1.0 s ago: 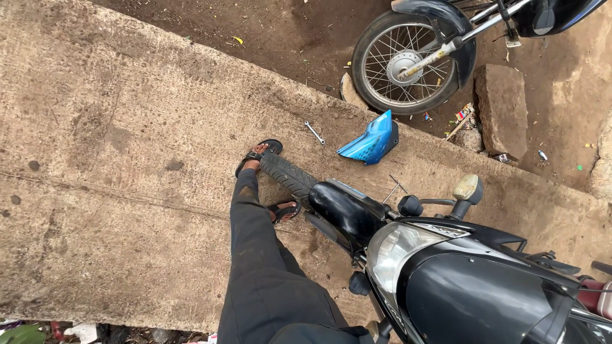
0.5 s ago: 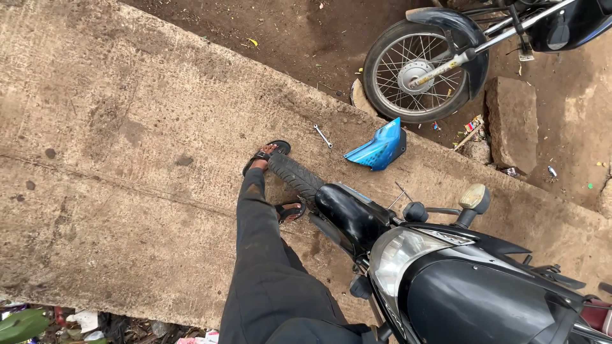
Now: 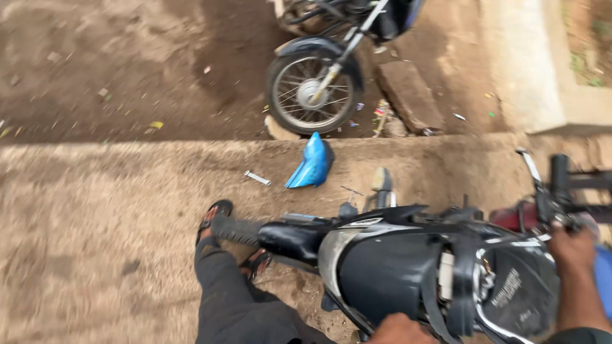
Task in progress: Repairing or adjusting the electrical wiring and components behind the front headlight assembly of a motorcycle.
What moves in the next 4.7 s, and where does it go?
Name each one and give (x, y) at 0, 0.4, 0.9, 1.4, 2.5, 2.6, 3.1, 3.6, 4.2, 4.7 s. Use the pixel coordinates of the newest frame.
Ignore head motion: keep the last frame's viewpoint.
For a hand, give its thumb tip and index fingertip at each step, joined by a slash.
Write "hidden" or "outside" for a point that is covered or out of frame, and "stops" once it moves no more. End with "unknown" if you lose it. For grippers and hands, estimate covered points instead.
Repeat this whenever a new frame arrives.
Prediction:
black headlight cowl assembly: (382, 272) (344, 260) (324, 252) (325, 241) (333, 249) (336, 244) (350, 216) (348, 237) (337, 200) (351, 165)
left hand: outside (327, 321)/(323, 309) (294, 288)/(299, 279) (289, 269)/(292, 277) (365, 188)/(342, 219) (327, 195)/(311, 202) (307, 224)/(328, 211) (314, 275)/(320, 259) (292, 216)/(303, 207) (301, 191)/(312, 177)
right hand: (553, 222)/(571, 228) (485, 300)/(496, 295) (424, 280)/(432, 278) (425, 298)/(432, 300) (361, 311)/(359, 307) (363, 308)/(363, 302) (370, 297)/(368, 290) outside outside (166, 330)/(162, 331)

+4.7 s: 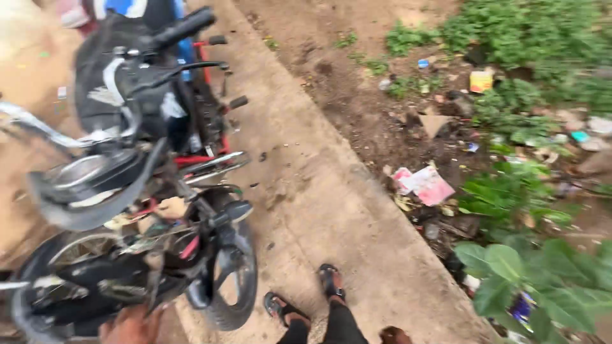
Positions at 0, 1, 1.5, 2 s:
small black clip: (253, 185) (253, 185) (265, 237) hidden
right hand: (376, 336)/(381, 337) (296, 281)/(294, 279) (286, 288)/(283, 289) unknown

